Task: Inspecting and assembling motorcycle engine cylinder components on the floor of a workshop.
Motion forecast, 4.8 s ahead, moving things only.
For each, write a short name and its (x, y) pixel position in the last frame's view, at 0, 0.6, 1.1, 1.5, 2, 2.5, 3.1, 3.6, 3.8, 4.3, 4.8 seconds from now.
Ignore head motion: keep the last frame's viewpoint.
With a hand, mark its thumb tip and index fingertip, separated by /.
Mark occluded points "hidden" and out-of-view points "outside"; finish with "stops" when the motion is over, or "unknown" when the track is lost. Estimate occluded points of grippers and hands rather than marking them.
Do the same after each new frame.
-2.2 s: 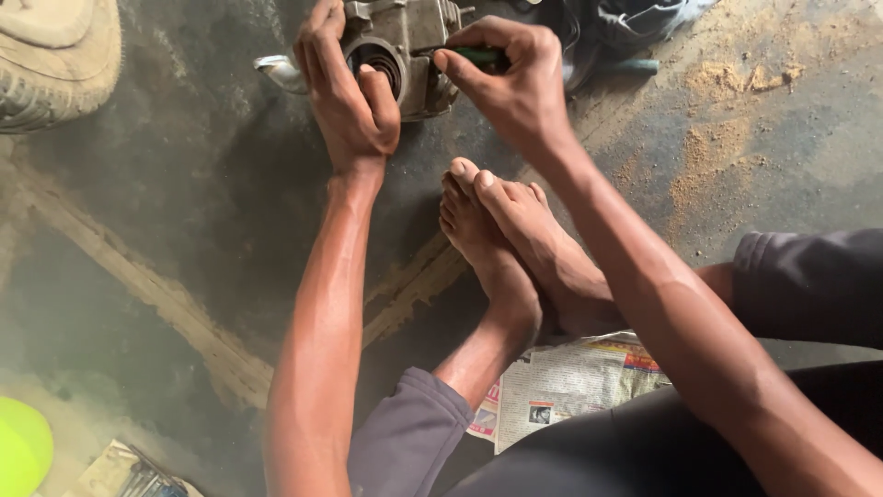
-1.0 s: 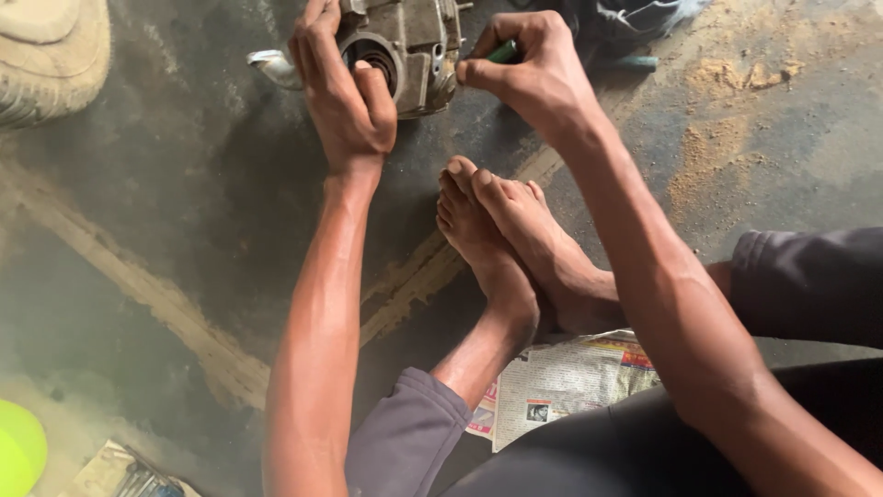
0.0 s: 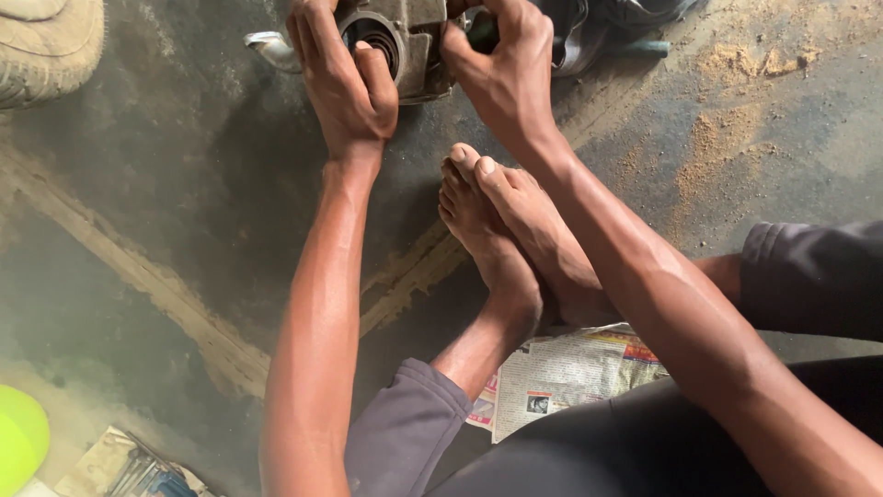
green-handled scraper tool: (477, 28) (499, 30) (482, 18) (482, 16) (477, 37) (471, 48) (488, 35) (483, 46) (478, 54) (477, 57) (472, 67)
right hand: (452, 24)/(461, 4) (473, 76)/(462, 72) (456, 10)/(471, 2) (458, 11)/outside (449, 21)/(461, 16) (440, 26)/(452, 25) (456, 23)/(460, 28) (449, 36)/(462, 42) (440, 48)/(456, 47) (444, 46)/(458, 52) (444, 55)/(453, 59)

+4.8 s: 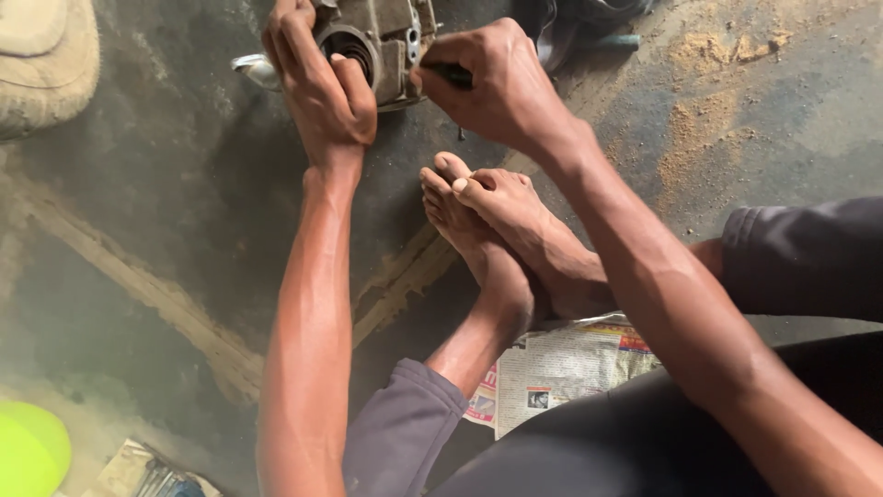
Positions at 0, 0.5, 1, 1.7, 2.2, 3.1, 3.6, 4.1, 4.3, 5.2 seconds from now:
green-handled scraper tool: (448, 72) (455, 47) (450, 79) (442, 54) (442, 81) (439, 55) (435, 99) (435, 119) (432, 119) (423, 129)
left hand: (339, 54)/(317, 7) (336, 56)/(314, 9) (338, 54)/(311, 6) (333, 53)/(314, 9) (339, 58)/(317, 12) (336, 53)/(315, 9) (338, 54)/(312, 7) (339, 50)/outside (340, 50)/outside (338, 49)/outside
right hand: (420, 62)/(430, 65) (424, 41)/(434, 39) (427, 78)/(434, 71) (412, 51)/(425, 50) (416, 86)/(434, 85) (409, 51)/(429, 51) (410, 92)/(432, 98) (411, 101)/(425, 108) (409, 101)/(431, 119) (400, 114)/(416, 127)

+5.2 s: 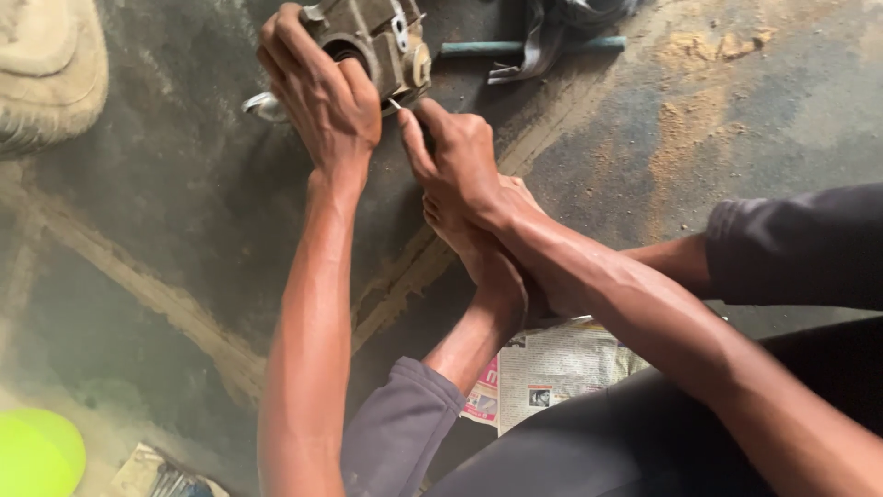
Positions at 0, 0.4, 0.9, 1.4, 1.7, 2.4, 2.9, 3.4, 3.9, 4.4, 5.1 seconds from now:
green-handled scraper tool: (421, 130) (421, 124) (416, 131) (438, 60) (450, 46) (434, 67) (436, 72) (426, 41) (433, 57) (429, 49) (436, 66)
right hand: (398, 115)/(414, 127) (408, 105)/(420, 120) (392, 117)/(413, 130) (423, 50)/(430, 36) (423, 39)/(423, 15) (415, 60)/(403, 44) (417, 74)/(411, 58) (410, 38)/(404, 17) (414, 60)/(409, 49) (410, 50)/(410, 43) (415, 72)/(420, 68)

